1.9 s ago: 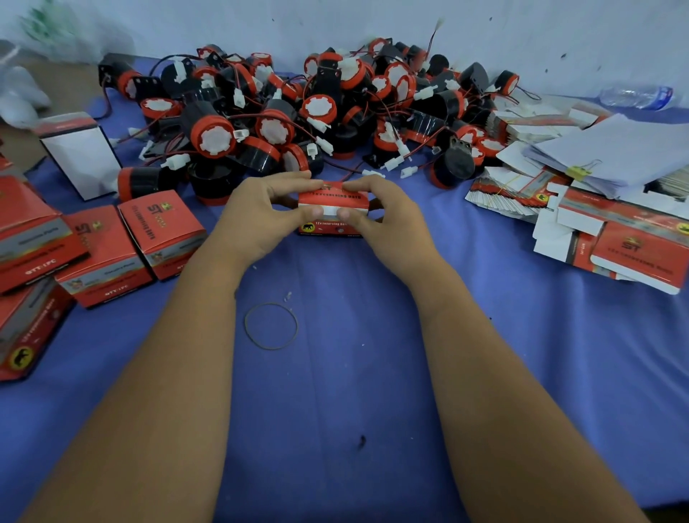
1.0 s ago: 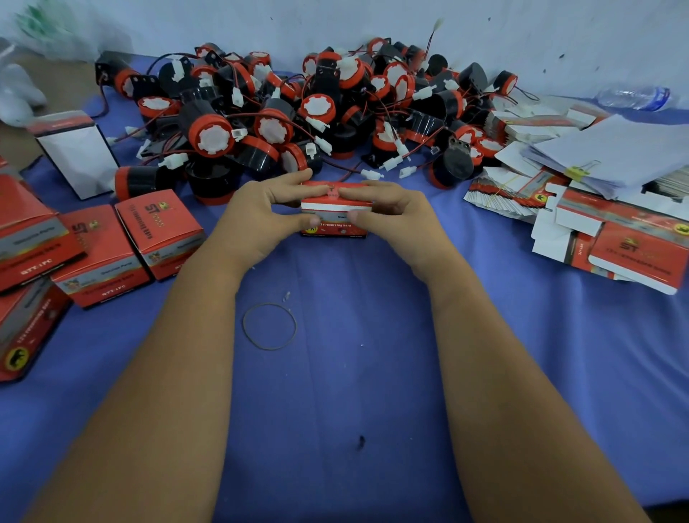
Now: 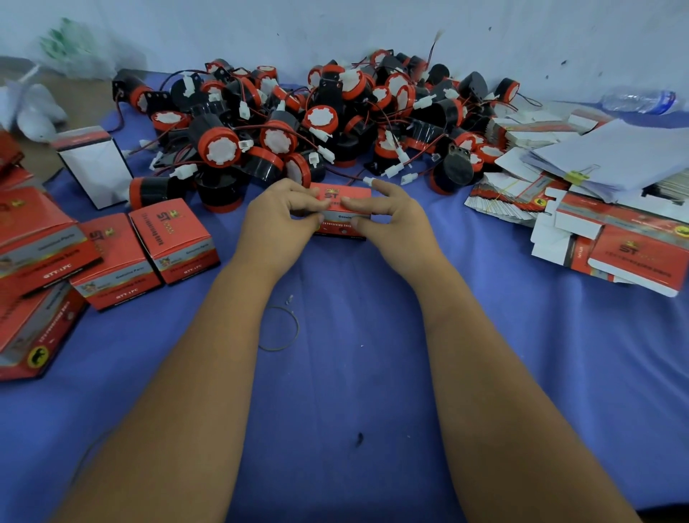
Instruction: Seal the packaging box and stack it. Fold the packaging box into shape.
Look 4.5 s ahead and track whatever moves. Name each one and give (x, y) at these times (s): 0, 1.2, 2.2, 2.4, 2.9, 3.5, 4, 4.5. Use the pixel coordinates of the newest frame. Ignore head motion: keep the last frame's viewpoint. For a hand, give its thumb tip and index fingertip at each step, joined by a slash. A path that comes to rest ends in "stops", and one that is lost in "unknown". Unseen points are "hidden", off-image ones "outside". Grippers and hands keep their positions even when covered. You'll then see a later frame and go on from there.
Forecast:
red packaging box: (339, 209) (99, 200) stops
red packaging box: (624, 237) (624, 237) (380, 234) (390, 234) (362, 205) (321, 186) (339, 168) (380, 189)
red packaging box: (568, 247) (568, 247) (457, 253) (426, 250) (333, 243) stops
left hand: (319, 215)/(326, 199) (284, 206)/(293, 195) (321, 214)/(331, 210) (348, 219)/(353, 209) (336, 192)/(322, 166) (368, 177)/(302, 104) (355, 165)/(341, 134) (377, 181)/(382, 142)
right hand: (354, 219)/(346, 198) (270, 167)/(268, 148) (388, 198)/(391, 179) (425, 222)/(440, 225) (405, 191)/(400, 179) (349, 225)/(328, 191) (373, 191)/(363, 194) (426, 190)/(423, 182)

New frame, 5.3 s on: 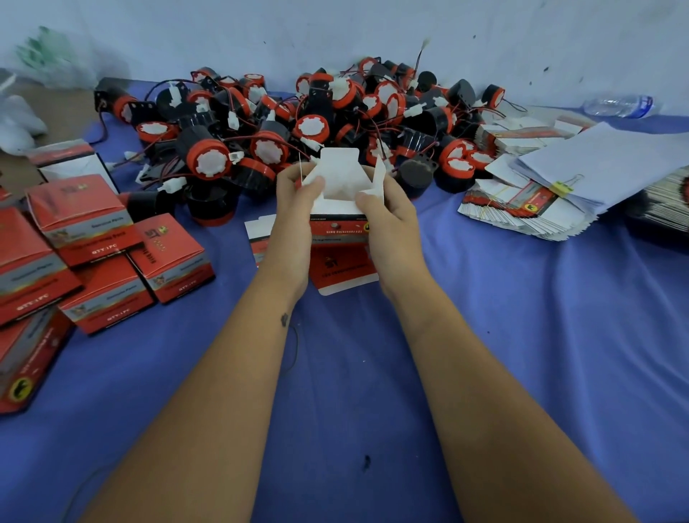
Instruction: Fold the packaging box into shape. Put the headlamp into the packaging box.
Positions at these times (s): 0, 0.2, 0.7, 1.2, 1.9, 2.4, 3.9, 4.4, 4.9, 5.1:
red packaging box: (340, 207) (341, 209) (344, 212) (349, 220) (351, 224) (326, 184) (345, 210) (348, 224) stops
black and red headlamp: (415, 175) (415, 175) (415, 175) (415, 175) (415, 175) (415, 175) (410, 168) (338, 194) (338, 204) (340, 201)
left hand: (320, 175)/(326, 165) (304, 167)/(330, 162) (316, 192)/(320, 160) (331, 189)/(343, 192) (325, 173)/(349, 177) (331, 186)/(298, 172) (324, 202)/(315, 169) (311, 189)/(318, 166) (328, 187)/(323, 170) (333, 188)/(326, 175)
right hand: (363, 201)/(357, 169) (369, 203)/(362, 152) (363, 183)/(346, 162) (356, 199)/(355, 196) (374, 174)/(354, 201) (364, 189)/(374, 160) (409, 183)/(420, 176) (358, 195)/(360, 201) (361, 203)/(388, 172) (373, 195)/(382, 188)

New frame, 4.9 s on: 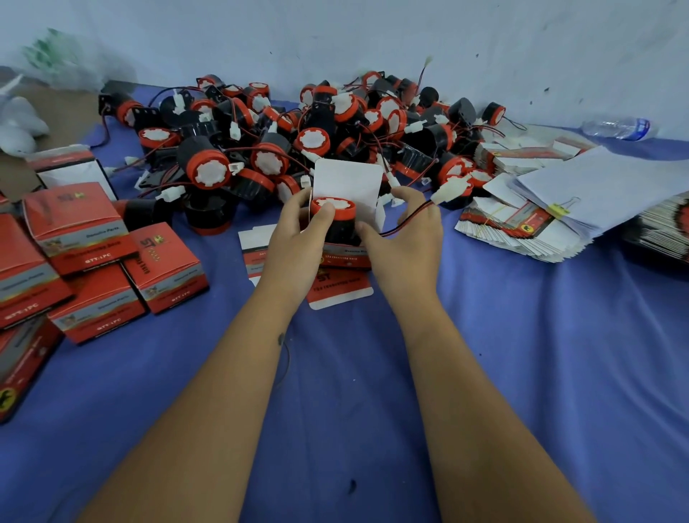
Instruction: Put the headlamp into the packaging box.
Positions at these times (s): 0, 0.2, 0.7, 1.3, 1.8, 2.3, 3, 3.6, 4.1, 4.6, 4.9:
black and red headlamp: (335, 219) (338, 216) (345, 226) (343, 231) (343, 230) (344, 229) (340, 230) (353, 228) hidden hidden hidden
left hand: (325, 202)/(322, 184) (331, 203)/(324, 189) (327, 222)/(337, 190) (337, 220)/(324, 196) (341, 220)/(331, 199) (338, 222)/(329, 199) (326, 202)/(346, 194) (343, 227)/(337, 192) (316, 224)/(344, 211) (330, 239)/(334, 209) (330, 231)/(339, 208)
right hand: (358, 218)/(386, 189) (371, 212)/(379, 205) (388, 212)/(391, 219) (387, 208)/(384, 215) (353, 219)/(361, 219) (370, 219)/(369, 207) (379, 211)/(383, 203) (363, 224)/(396, 188) (377, 234)/(362, 225) (351, 247)/(354, 219) (354, 233)/(351, 214)

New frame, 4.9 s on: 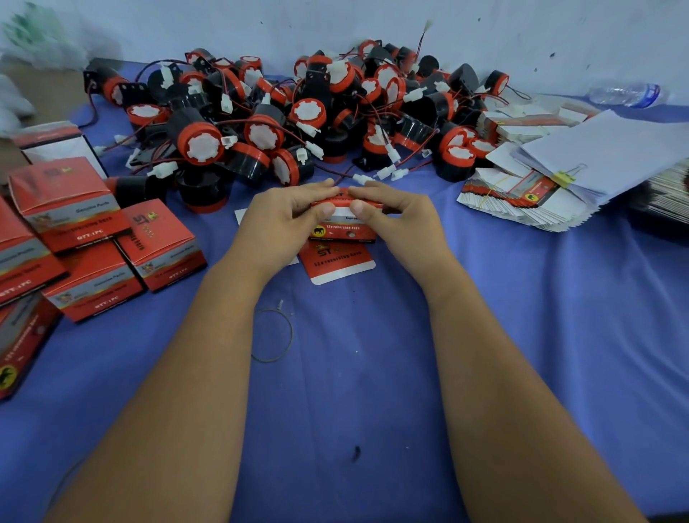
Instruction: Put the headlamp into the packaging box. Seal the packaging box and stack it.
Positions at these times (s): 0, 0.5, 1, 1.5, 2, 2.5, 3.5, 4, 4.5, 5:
red packaging box: (343, 219) (345, 221) (349, 221) (348, 220) (337, 208) (332, 210) (343, 210) (336, 210) (334, 217) (341, 209)
left hand: (329, 203)/(338, 180) (328, 207)/(340, 189) (333, 209)/(339, 187) (321, 209)/(328, 198) (329, 211)/(328, 176) (337, 218)/(333, 176) (337, 217)/(333, 210) (345, 227)/(342, 189) (345, 228)/(346, 185) (334, 215)/(345, 179)
right hand: (353, 205)/(349, 186) (358, 204)/(344, 189) (366, 205)/(351, 189) (362, 206)/(351, 190) (337, 199)/(333, 190) (346, 205)/(317, 187) (352, 223)/(348, 214) (339, 208)/(319, 191) (346, 204)/(322, 202) (355, 211)/(350, 209)

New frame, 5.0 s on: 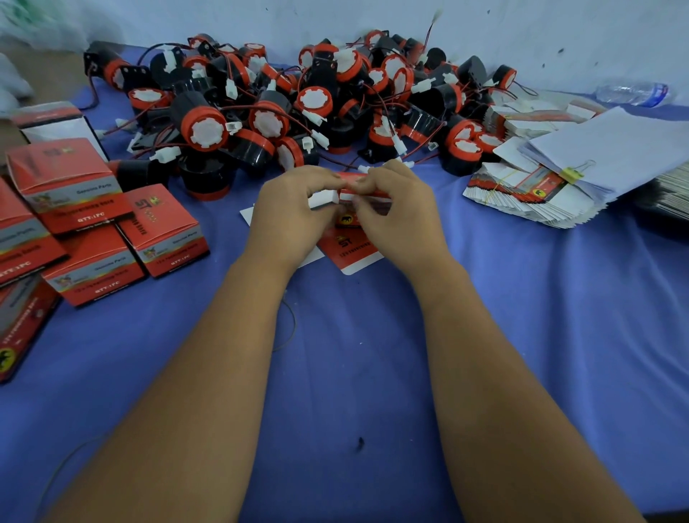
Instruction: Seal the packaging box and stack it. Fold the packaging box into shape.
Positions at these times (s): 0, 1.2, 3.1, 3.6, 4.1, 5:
red packaging box: (347, 199) (356, 193) (135, 177) stops
red packaging box: (340, 246) (340, 246) (340, 246) (343, 224) (316, 136) (325, 155)
left hand: (340, 206)/(353, 168) (328, 200)/(336, 193) unknown
right hand: (361, 201)/(356, 199) (388, 203)/(369, 168) (187, 143)/(201, 125) (358, 195)/(371, 187) (355, 186)/(344, 171) (343, 187)/(339, 188)

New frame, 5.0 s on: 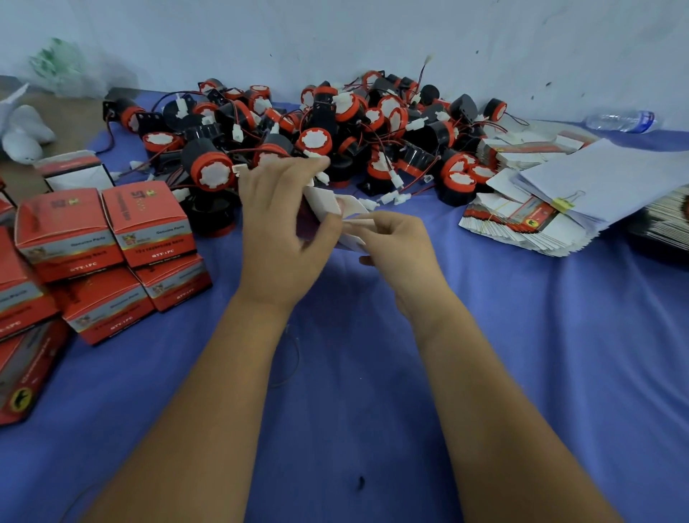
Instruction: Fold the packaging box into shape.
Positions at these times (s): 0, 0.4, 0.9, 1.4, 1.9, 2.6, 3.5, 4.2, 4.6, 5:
red packaging box: (321, 213) (380, 241) (328, 201) (350, 223) (348, 223) (351, 228) (356, 234) (344, 238) (343, 236) (335, 230)
left hand: (328, 201)/(321, 164) (406, 269)/(398, 186) (283, 175)/(297, 161) (314, 185)/(335, 177) (325, 202)/(338, 168) (329, 200)/(349, 182) (342, 211)/(356, 185) (326, 214)/(341, 204) (325, 226)/(332, 188) (293, 186)/(336, 194)
right hand: (342, 225)/(338, 226) (413, 242)/(407, 231) (368, 199)/(369, 178) (367, 208)/(363, 198) (374, 187)/(375, 159) (370, 215)/(364, 189) (378, 208)/(371, 200) (353, 220)/(352, 210) (352, 230)/(352, 196) (364, 205)/(359, 223)

